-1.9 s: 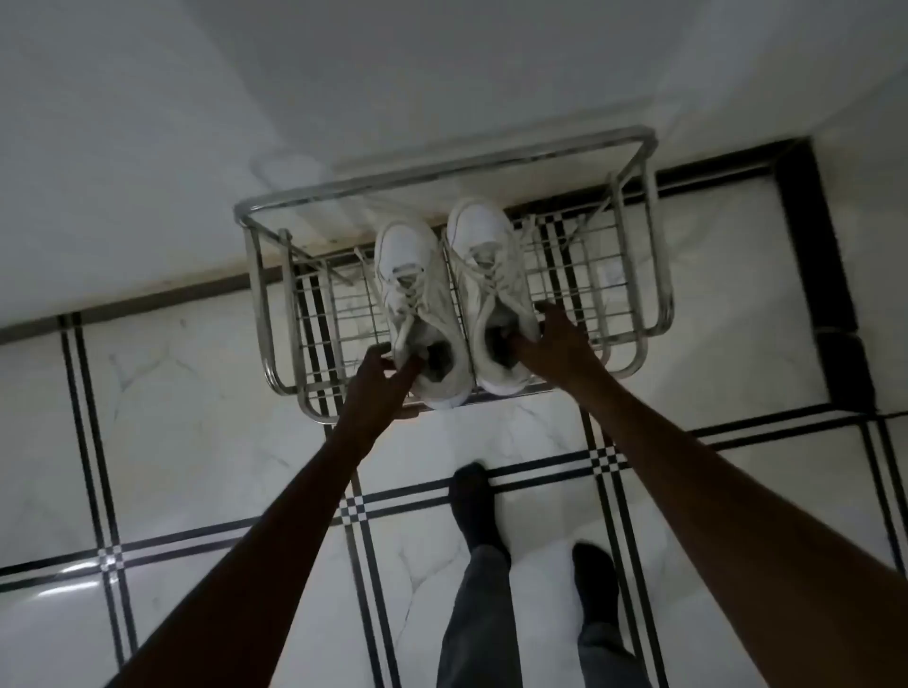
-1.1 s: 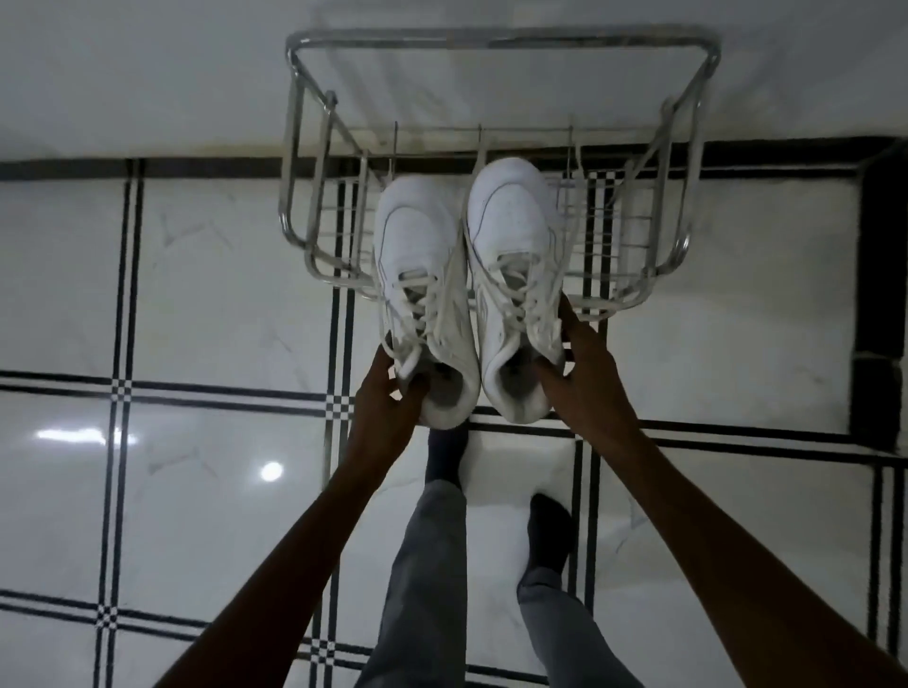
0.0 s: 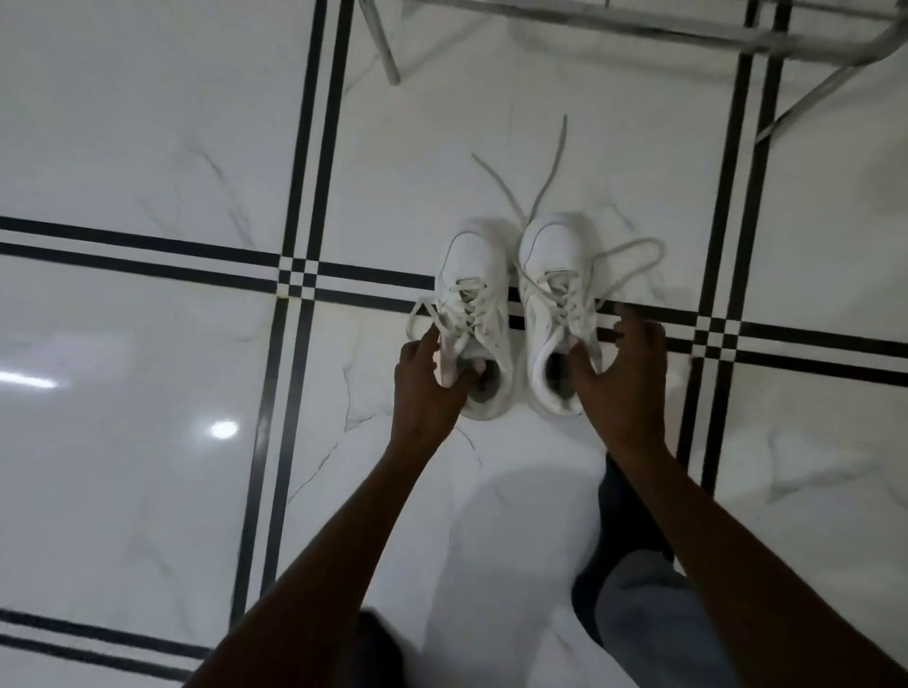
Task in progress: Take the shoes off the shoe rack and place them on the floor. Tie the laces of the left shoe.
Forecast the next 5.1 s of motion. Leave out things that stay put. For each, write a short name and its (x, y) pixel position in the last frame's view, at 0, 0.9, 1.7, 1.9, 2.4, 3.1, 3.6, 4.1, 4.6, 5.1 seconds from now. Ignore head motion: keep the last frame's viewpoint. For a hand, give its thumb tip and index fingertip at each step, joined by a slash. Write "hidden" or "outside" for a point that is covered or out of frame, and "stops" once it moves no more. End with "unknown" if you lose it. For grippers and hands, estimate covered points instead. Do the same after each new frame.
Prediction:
white left sneaker: (474, 321) (460, 317) (449, 329) (447, 326) (428, 337) (423, 349) (436, 347) (435, 341) (443, 328) (445, 334)
white right sneaker: (558, 312) (555, 337) stops
left hand: (480, 364)/(450, 323) (443, 300)/(429, 307) (424, 278)/(419, 297) (406, 261)/(422, 264) (378, 241)/(377, 185) (390, 222)/(397, 235) (426, 258)/(443, 279) (396, 257)/(391, 223) (309, 308)/(310, 307) (415, 316)/(418, 319)
right hand: (573, 346)/(612, 310) (479, 292)/(486, 297) (465, 263)/(461, 269) (467, 254)/(460, 251) (449, 248)/(441, 250) (414, 299)/(399, 296) (458, 294)/(451, 289) (448, 272)/(459, 266) (539, 287)/(548, 309) (467, 327)/(458, 310)

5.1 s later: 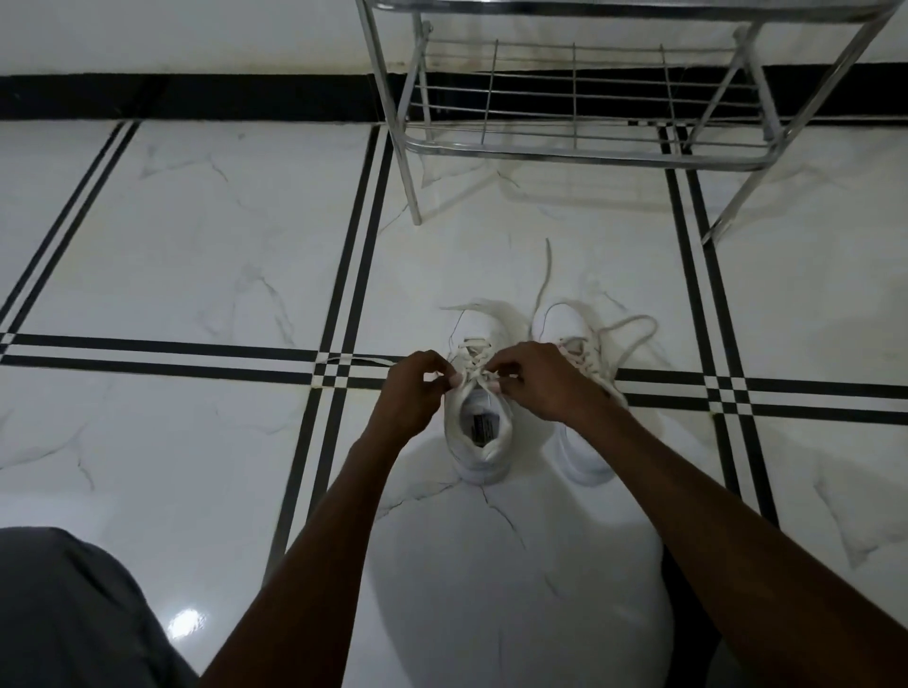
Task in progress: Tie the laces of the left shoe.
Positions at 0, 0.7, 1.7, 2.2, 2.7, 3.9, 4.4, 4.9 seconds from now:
left hand: (448, 382)/(453, 381) (442, 388)/(448, 361) (440, 392)/(449, 378) (442, 382)/(443, 378) (443, 376)/(441, 381) (469, 341)/(465, 327) (463, 344)/(443, 301) (448, 344)/(454, 313)
right hand: (499, 383)/(489, 371) (517, 376)/(502, 374) (525, 384)/(523, 391) (515, 378)/(512, 394) (521, 375)/(520, 393) (480, 343)/(477, 336) (477, 327)/(473, 328) (487, 344)/(482, 344)

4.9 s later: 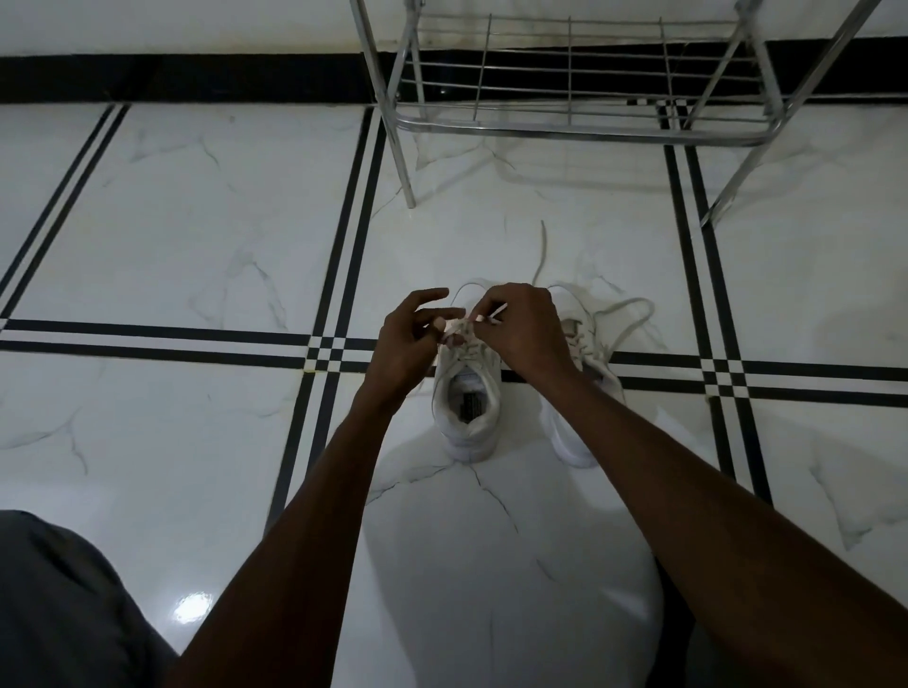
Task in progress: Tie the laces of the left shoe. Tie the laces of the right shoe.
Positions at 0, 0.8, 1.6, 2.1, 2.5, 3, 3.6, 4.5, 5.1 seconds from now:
white left sneaker: (467, 373) (469, 374) (473, 371) (477, 370) (445, 364) (457, 359) stops
left hand: (439, 326)/(445, 294) (410, 343)/(411, 353) (408, 341)/(415, 356) (422, 332)/(418, 339) (402, 321)/(426, 344) (464, 295)/(465, 305) (590, 374)/(552, 347) (544, 343)/(539, 345) (555, 318)/(546, 334)
right hand: (478, 326)/(473, 326) (546, 338)/(542, 337) (538, 334)/(538, 326) (513, 346)/(512, 347) (479, 358)/(468, 371) (536, 331)/(532, 331) (601, 337)/(606, 370) (593, 349)/(586, 342) (572, 326)/(578, 325)

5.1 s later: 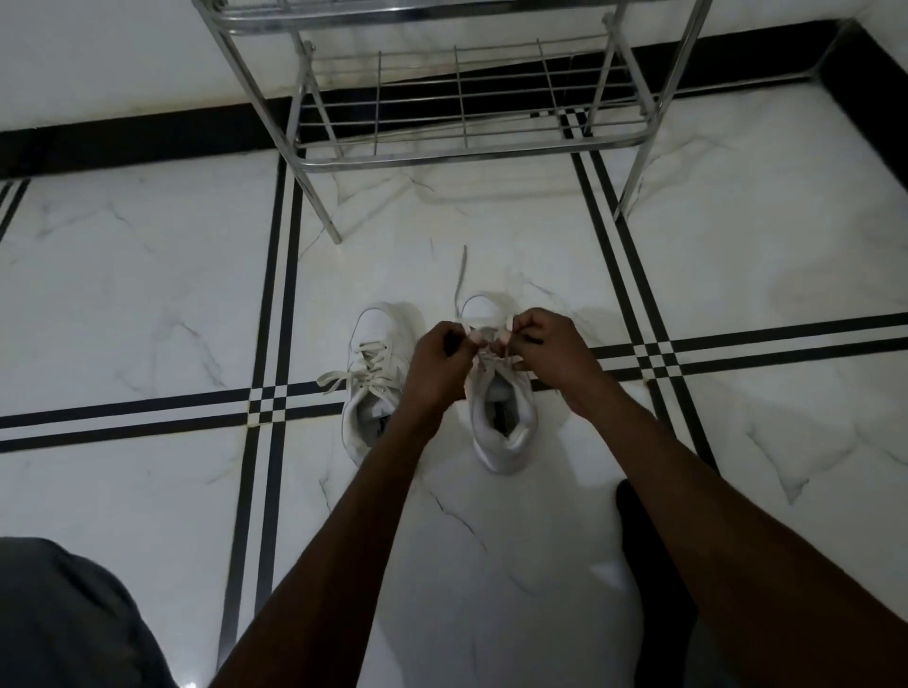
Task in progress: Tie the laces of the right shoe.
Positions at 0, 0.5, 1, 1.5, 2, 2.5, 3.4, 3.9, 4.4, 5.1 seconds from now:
left hand: (482, 332)/(477, 348) (467, 283)/(482, 318) (484, 312)/(493, 319) (439, 317)/(434, 317) (382, 358)/(383, 323) (461, 362)/(474, 362) (449, 378)/(467, 379) (429, 401)/(441, 380) (447, 381)/(448, 373) (465, 317)/(479, 330)
right hand: (500, 336)/(508, 334) (461, 318)/(463, 342) (502, 320)/(502, 310) (510, 314)/(512, 312) (541, 348)/(578, 340) (528, 344)/(522, 351) (521, 361)/(514, 359) (536, 369)/(526, 368) (536, 367)/(535, 373) (510, 324)/(491, 313)

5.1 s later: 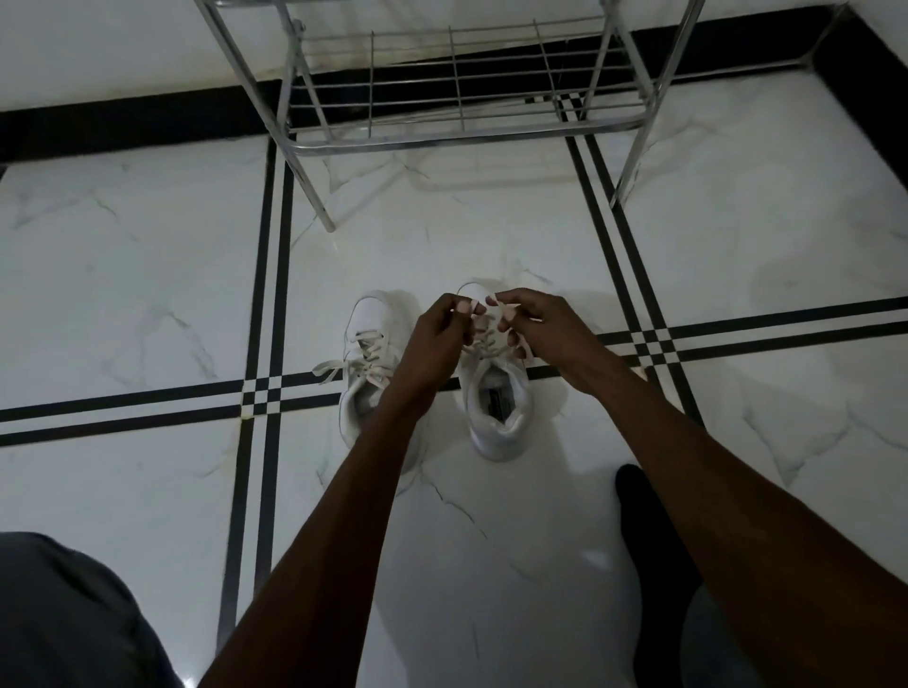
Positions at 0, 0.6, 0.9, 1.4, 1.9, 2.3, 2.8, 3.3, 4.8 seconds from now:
left hand: (464, 304)/(478, 317) (465, 324)/(467, 313) (467, 326)/(472, 320) (472, 333)/(469, 338) (469, 317)/(472, 327) (471, 333)/(484, 321) (406, 376)/(421, 369) (424, 357)/(430, 346) (373, 332)/(347, 341)
right hand: (509, 311)/(490, 300) (494, 319)/(498, 314) (483, 328)/(476, 322) (490, 314)/(487, 309) (495, 328)/(497, 325) (492, 328)/(499, 324) (552, 342)/(559, 349) (544, 337)/(558, 337) (481, 401)/(486, 369)

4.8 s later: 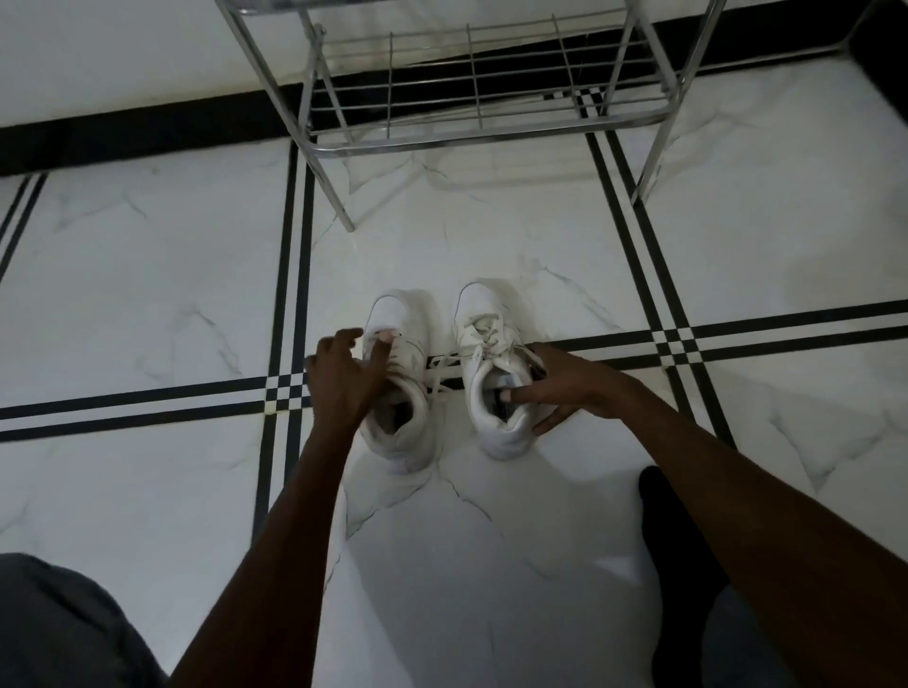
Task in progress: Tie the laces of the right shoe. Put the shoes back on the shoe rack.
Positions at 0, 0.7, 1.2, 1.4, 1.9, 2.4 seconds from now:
white left sneaker: (396, 379) (420, 353) (445, 281) (440, 167) outside outside
white right sneaker: (494, 369) (488, 349) (519, 287) (539, 194) outside outside
left hand: (391, 331)/(365, 339) (415, 378)/(408, 354) (432, 326)/(416, 290) (428, 240)/(404, 206) outside outside
right hand: (498, 399)/(503, 368) (497, 381)/(497, 355) (539, 331)/(533, 296) (569, 253)/(558, 205) outside outside

